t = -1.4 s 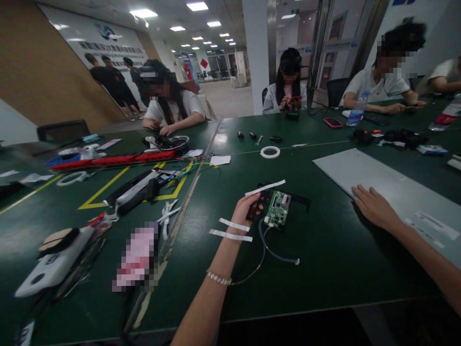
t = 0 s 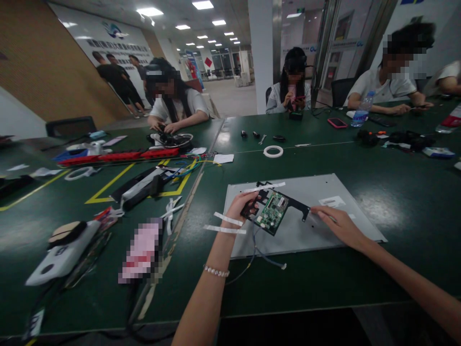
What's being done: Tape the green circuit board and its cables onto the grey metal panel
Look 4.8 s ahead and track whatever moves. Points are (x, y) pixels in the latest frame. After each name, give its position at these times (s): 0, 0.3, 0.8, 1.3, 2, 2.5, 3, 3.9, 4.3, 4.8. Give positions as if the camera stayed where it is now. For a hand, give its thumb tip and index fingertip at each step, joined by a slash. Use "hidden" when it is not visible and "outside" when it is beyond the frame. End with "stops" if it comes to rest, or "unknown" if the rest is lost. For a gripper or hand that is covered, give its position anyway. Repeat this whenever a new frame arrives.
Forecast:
green circuit board with black frame and cables: (270, 210) (276, 218) (289, 200) (291, 200) (291, 204) stops
white tape strip: (265, 187) (275, 194) (294, 183) (298, 187) (299, 192) (299, 192) (299, 195) (303, 183) (311, 214) (309, 218)
white tape strip: (229, 219) (235, 221) (244, 228) (249, 232) (248, 234) (254, 232) (250, 233) (256, 235) (254, 236) (267, 247)
white tape strip: (225, 230) (231, 231) (242, 238) (243, 241) (239, 241) (249, 242) (244, 241) (254, 247) (249, 245) (262, 258)
left hand: (260, 194)/(260, 196) (269, 200)/(268, 199) (269, 199)/(265, 188) (280, 223)/(277, 197) (276, 232)/(278, 202) (281, 220)/(281, 198) (278, 224)/(282, 205) (283, 224)/(285, 205) (284, 223)/(285, 199) (298, 222)/(308, 214)
right hand: (321, 216)/(311, 210) (301, 216)/(295, 213) (308, 210)/(306, 208) (309, 210)/(311, 211) (314, 212)/(317, 197) (315, 216)/(316, 200) (320, 204)/(318, 195) (318, 190)/(315, 186) (327, 206)/(321, 206) (320, 213)/(317, 215)

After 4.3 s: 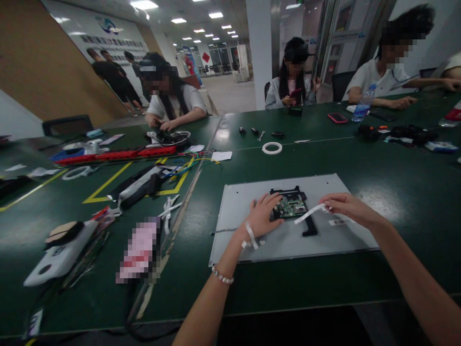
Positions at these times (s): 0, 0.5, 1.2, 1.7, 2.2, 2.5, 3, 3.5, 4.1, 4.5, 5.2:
white tape strip: (251, 235) (265, 246) (267, 247) (267, 247) (267, 246) (264, 243) (259, 237) (255, 237) (295, 187) (297, 192) (299, 193)
white tape strip: (246, 244) (259, 258) (259, 256) (261, 257) (260, 257) (255, 253) (248, 246) (246, 246) (268, 226) (272, 221) (274, 222)
left hand: (282, 222)/(283, 197) (296, 220)/(306, 212) (300, 225)/(311, 221) (299, 225)/(309, 222) (297, 225)/(308, 224) (294, 227)/(305, 228) (288, 210)/(295, 211) (272, 198)/(277, 197) (283, 190)/(290, 184) (286, 192)/(294, 188) (287, 194)/(294, 189)
right hand: (326, 203)/(320, 204) (319, 210)/(315, 212) (319, 211)/(315, 213) (316, 212)/(315, 212) (319, 210)/(318, 203) (321, 209)/(319, 201) (312, 208)/(306, 203) (265, 245)/(268, 238) (305, 189)/(304, 186) (304, 193)/(303, 191) (309, 198)/(306, 192)

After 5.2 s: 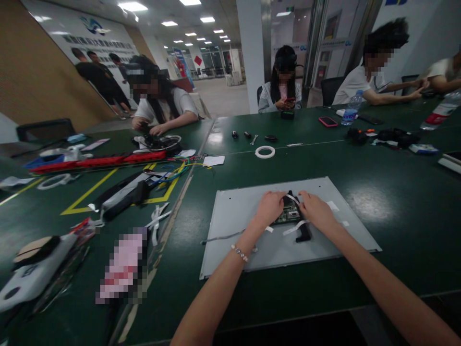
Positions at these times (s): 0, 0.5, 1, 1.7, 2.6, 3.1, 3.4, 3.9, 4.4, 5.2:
white tape strip: (269, 229) (257, 219) (262, 224) (276, 191) (262, 212) (262, 222) (263, 219) (261, 219) stops
left hand: (281, 199)/(288, 195) (282, 190)/(286, 182) (276, 176)/(280, 174) (257, 222)/(260, 208) (247, 205)/(249, 200) (256, 219)/(254, 225) (256, 210)/(255, 214) (256, 211)/(258, 213) stops
right hand: (303, 204)/(299, 197) (310, 197)/(305, 190) (273, 231)/(273, 221) (287, 218)/(284, 208) (271, 219)/(268, 216) (275, 229)/(270, 229) (275, 226)/(268, 227) (268, 232)/(263, 232) (268, 231)/(264, 232) (260, 242)/(252, 229)

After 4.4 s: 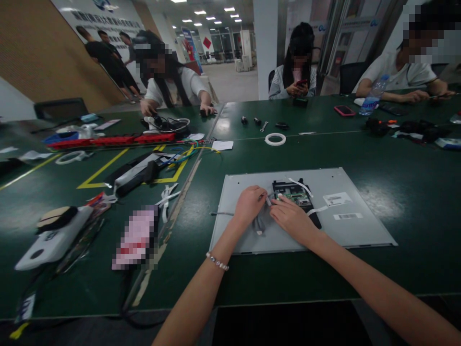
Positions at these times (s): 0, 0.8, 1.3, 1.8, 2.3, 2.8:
right hand: (275, 215)/(271, 216) (268, 225)/(260, 212) (273, 231)/(270, 230) (275, 236)/(273, 237) (312, 187)/(302, 176) (297, 190)/(291, 185)

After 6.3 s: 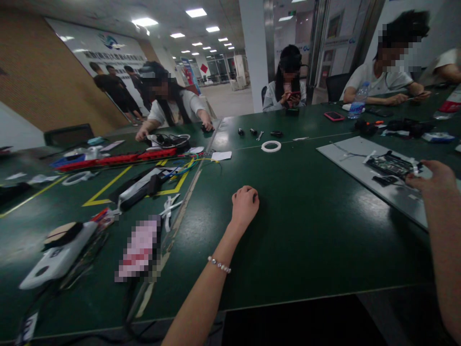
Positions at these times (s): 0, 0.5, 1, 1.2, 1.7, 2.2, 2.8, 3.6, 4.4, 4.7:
green circuit board with black frame and cables: hidden hidden (396, 148) (385, 151) (354, 155) (306, 199) (303, 202) (300, 209) stops
white tape strip: hidden hidden (387, 124) (371, 132) (371, 138) (310, 175) (308, 178) (301, 192) stops
white tape strip: hidden hidden hidden hidden (330, 139) (279, 201) (280, 207) (274, 200) (245, 221) (251, 222)
left hand: (256, 197)/(259, 197) (256, 197)/(259, 196) (257, 197)/(260, 195) (257, 197)/(260, 195) (258, 194)/(261, 192) (260, 182)/(268, 184) (273, 195)/(274, 195) (270, 189)/(269, 191) (262, 190)/(260, 179) (264, 190)/(264, 182)

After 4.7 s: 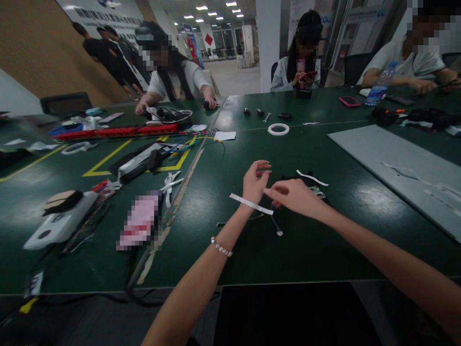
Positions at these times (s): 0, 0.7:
white tape strip: (312, 177) (312, 164)
right hand: (267, 194)/(272, 200) (319, 166)/(321, 173)

